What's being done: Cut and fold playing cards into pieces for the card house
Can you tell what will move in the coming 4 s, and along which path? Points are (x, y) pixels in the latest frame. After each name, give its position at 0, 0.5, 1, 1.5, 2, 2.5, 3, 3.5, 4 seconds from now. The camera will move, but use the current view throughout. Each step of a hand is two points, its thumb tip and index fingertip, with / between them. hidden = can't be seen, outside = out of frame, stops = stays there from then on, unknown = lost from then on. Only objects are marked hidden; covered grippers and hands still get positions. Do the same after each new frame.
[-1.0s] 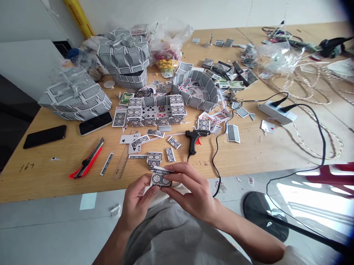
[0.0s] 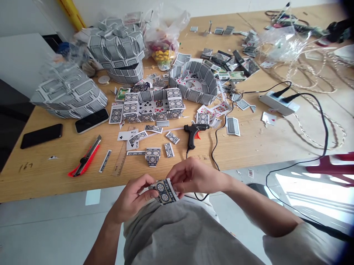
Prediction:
folded patterned card piece: (164, 191) (164, 187) (165, 191) (167, 193) (165, 190) (162, 181) (162, 184) (157, 174) (155, 170)
left hand: (158, 191)/(155, 193) (158, 189)/(153, 190) (157, 187)/(154, 189) (157, 187)/(154, 190) (157, 187)/(156, 186) (158, 190)/(157, 180) (159, 192)/(159, 189) (153, 183)/(150, 178) (152, 178)/(149, 174)
right hand: (170, 193)/(167, 188) (166, 188)/(171, 187) (171, 200)/(165, 191) (175, 204)/(171, 203) (167, 198)/(167, 193) (165, 176)/(161, 174) (163, 178)/(159, 174) (161, 188)/(158, 181) (156, 179)/(159, 156)

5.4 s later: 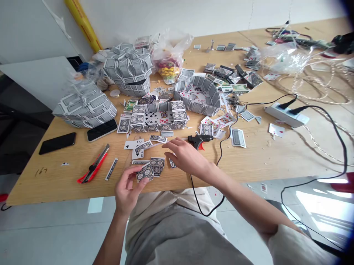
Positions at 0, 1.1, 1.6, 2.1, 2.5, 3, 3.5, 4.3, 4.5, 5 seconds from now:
folded patterned card piece: (145, 173) (142, 170) (130, 172) (132, 171) (132, 173) (134, 173) (136, 169) (142, 165) (142, 165) (138, 168)
whole black-suit playing card: (134, 144) (134, 144) (134, 144) (134, 144) (131, 144) (129, 135) (157, 136) (164, 121) (166, 132) (169, 133)
wide cut black-suit card strip: (138, 152) (138, 152) (138, 152) (138, 152) (138, 152) (138, 152) (138, 152) (138, 152) (138, 152) (150, 138)
left hand: (146, 178)/(141, 169) (139, 170)/(140, 164) (121, 171)/(130, 167) (122, 171)/(131, 166) (123, 171)/(131, 167) (127, 171)/(133, 168) (133, 170)/(131, 165) (145, 168)/(137, 159) (143, 167)/(137, 159) (136, 167)/(135, 160)

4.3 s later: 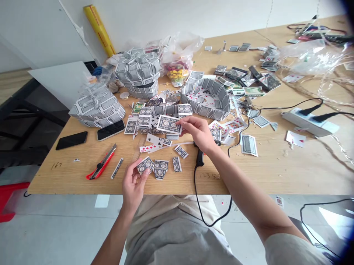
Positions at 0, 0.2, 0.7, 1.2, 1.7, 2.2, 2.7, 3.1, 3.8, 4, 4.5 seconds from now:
folded patterned card piece: (145, 166) (145, 167) (141, 170) (141, 169) (144, 179) (147, 179) (149, 179) (152, 185) (153, 188) (156, 189) (157, 186)
whole black-suit playing card: (169, 124) (171, 135) (174, 136) (178, 138) (181, 139) stops
wide cut black-suit card strip: (155, 140) (155, 140) (155, 140) (158, 138) (168, 169) (171, 173) (174, 174) (177, 177) (174, 181) stops
left hand: (148, 170)/(141, 160) (146, 169)/(141, 160) (139, 168)/(139, 161) (143, 173)/(139, 162) (144, 186)/(143, 170) (148, 187)/(146, 171) (151, 187)/(146, 171) (154, 195)/(150, 177) (157, 197)/(156, 177) (159, 198)/(158, 177) (160, 195)/(159, 176)
right hand: (180, 124)/(176, 126) (177, 133)/(175, 133) (163, 142)/(164, 143) (161, 142)/(158, 142) (161, 172)/(161, 166) (163, 177)/(164, 169) (167, 180)/(166, 172) (170, 181)/(168, 175) (164, 185)/(166, 179) (163, 187)/(166, 179) (163, 187)/(167, 183)

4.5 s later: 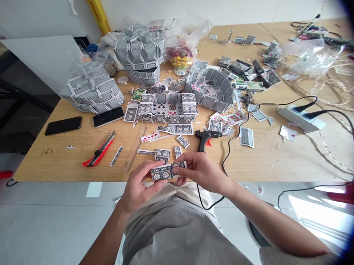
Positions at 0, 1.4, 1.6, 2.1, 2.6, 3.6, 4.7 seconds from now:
folded patterned card piece: (161, 173) (129, 171) (129, 168) (132, 174) (134, 173) (141, 179) (157, 165)
folded patterned card piece: (162, 155) (163, 158) (164, 157) (170, 162) (172, 163) (171, 171) (175, 162)
wide cut black-suit card strip: (174, 169) (142, 169) (143, 164) (150, 163) (152, 163) (157, 173) (166, 163)
left hand: (164, 181)/(164, 163) (134, 166)/(135, 163) (137, 168)/(136, 160) (145, 176)/(141, 161) (146, 175)/(143, 161) (150, 182)/(152, 169) (165, 170)/(165, 152)
right hand: (170, 173)/(172, 170) (162, 161)/(159, 152) (162, 165)/(158, 151) (167, 171)/(163, 152) (168, 172)/(164, 153) (170, 176)/(160, 160) (165, 161)/(165, 150)

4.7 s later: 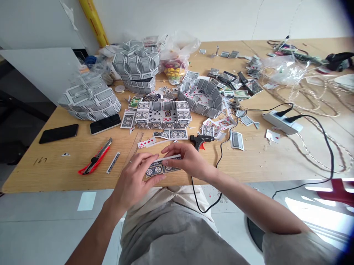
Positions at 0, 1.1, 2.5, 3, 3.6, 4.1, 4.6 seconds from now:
folded patterned card piece: (154, 169) (155, 115) (155, 115) (154, 117) (154, 118) (154, 123) (153, 123)
folded patterned card piece: (171, 166) (171, 114) (171, 114) (171, 115) (172, 117) (171, 122) (170, 122)
wide cut black-suit card strip: (163, 167) (163, 115) (163, 115) (163, 117) (164, 118) (163, 123) (163, 123)
left hand: (162, 174)/(161, 156) (164, 117)/(163, 112) (164, 118)/(162, 113) (163, 120)/(158, 116) (163, 122)/(160, 118) (156, 124)/(159, 123) (157, 125)/(160, 123)
right hand: (161, 165)/(162, 155) (168, 118)/(168, 113) (168, 119)/(168, 114) (167, 120)/(167, 117) (168, 122)/(169, 120) (173, 124)/(168, 126) (171, 124)/(167, 126)

